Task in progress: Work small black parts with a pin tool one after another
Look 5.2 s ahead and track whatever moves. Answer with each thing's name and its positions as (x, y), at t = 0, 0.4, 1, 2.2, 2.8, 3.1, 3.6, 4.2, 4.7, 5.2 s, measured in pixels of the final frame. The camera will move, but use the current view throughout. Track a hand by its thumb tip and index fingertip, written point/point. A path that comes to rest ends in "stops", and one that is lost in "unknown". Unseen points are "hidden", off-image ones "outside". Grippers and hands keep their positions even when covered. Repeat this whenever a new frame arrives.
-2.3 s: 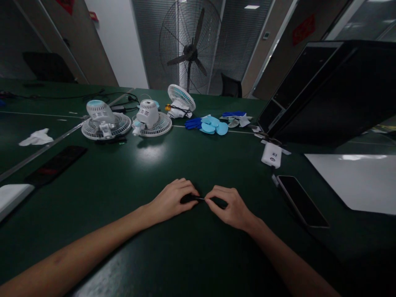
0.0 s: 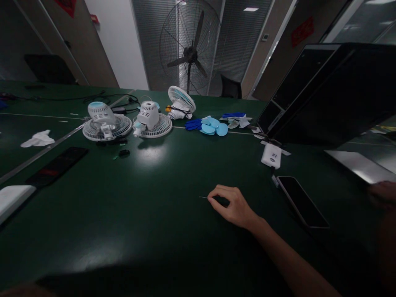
small black plastic part: (124, 153) (124, 153) (124, 153) (124, 153) (125, 153) (126, 153) (125, 152) (127, 153) (182, 179) (194, 193)

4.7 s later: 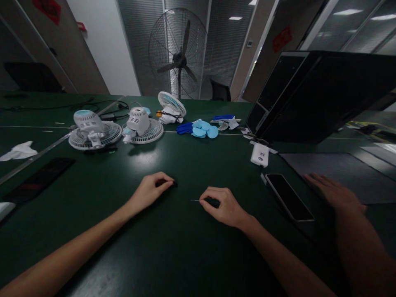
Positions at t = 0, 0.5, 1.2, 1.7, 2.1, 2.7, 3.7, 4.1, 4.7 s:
small black plastic part: (173, 183) (184, 197) (185, 200) (186, 199) (166, 194) (122, 164) stops
left hand: (172, 183)/(174, 183) (188, 201)/(192, 195) (190, 204)/(193, 200) (191, 205)/(193, 201) (160, 194)/(170, 192) (115, 171)/(115, 158) (109, 164)/(107, 162) (110, 162)/(108, 153) (110, 162)/(109, 157)

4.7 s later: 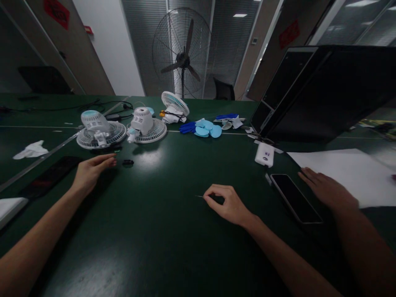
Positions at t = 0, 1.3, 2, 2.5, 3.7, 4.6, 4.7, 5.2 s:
small black plastic part: (127, 163) (127, 163) (127, 163) (127, 163) (130, 162) (187, 201) stops
left hand: (116, 161)/(115, 156) (121, 160)/(119, 156) (125, 160)/(123, 157) (126, 161)/(126, 158) (130, 165)/(131, 161) (191, 208)/(195, 201) stops

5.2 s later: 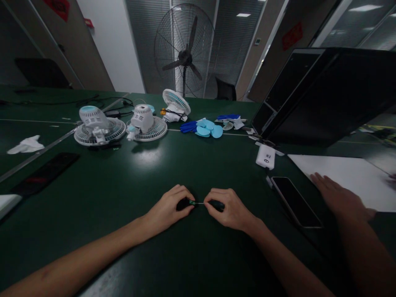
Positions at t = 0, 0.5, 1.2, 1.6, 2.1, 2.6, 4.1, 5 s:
small black plastic part: (187, 203) (187, 203) (187, 204) (186, 204) (172, 193) hidden (134, 162) (184, 202)
left hand: (192, 208)/(195, 204) (191, 208)/(194, 204) (192, 209)/(194, 204) (192, 210)/(194, 205) (170, 194)/(175, 194) unknown
right hand: (208, 205)/(205, 208) (205, 205)/(202, 208) (208, 206)/(205, 209) (198, 203)/(196, 205) (207, 201)/(205, 204) (206, 202)/(204, 206) (206, 203)/(204, 206) (204, 205)/(201, 207)

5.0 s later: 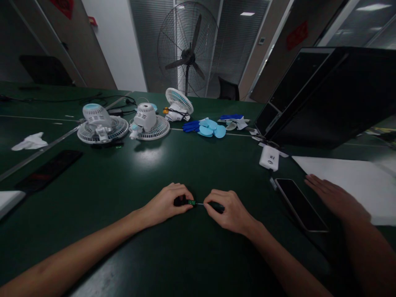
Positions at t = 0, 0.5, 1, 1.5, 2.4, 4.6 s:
pin tool with dark handle: (212, 205) (208, 203) (215, 203) (222, 192) (244, 152) (212, 174)
small black plastic part: (187, 202) (185, 201) (143, 166) (127, 156) stops
left hand: (192, 208)/(193, 203) (192, 209)/(193, 203) (142, 170)/(145, 167) (127, 159)/(126, 151) (121, 165)/(118, 165) (130, 156)/(127, 152)
right hand: (208, 206)/(204, 208) (203, 203)/(199, 206) (209, 201)/(207, 204) (218, 191)/(214, 192) (242, 150)/(241, 151) (210, 175)/(208, 173)

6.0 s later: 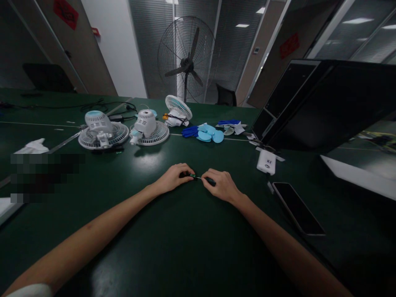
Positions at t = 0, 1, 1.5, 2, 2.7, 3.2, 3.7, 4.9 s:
pin tool with dark handle: (207, 180) (219, 173) (217, 173) (216, 173) (216, 174) (216, 174) (216, 174) (205, 181)
small black plastic part: (190, 176) (172, 179) (113, 154) hidden hidden hidden hidden (188, 179)
left hand: (194, 179)/(195, 177) (170, 179)/(175, 177) (113, 157)/(114, 153) (111, 160)/(107, 158) (119, 155)/(117, 154) (118, 156)/(115, 154) (123, 158)/(119, 156) (195, 185)/(194, 182)
right hand: (204, 180)/(202, 180) (214, 173)/(212, 172) (214, 174)/(212, 173) (214, 174)/(212, 173) (213, 174)/(212, 173) (213, 174)/(211, 173) (213, 174)/(212, 173) (200, 182)/(198, 182)

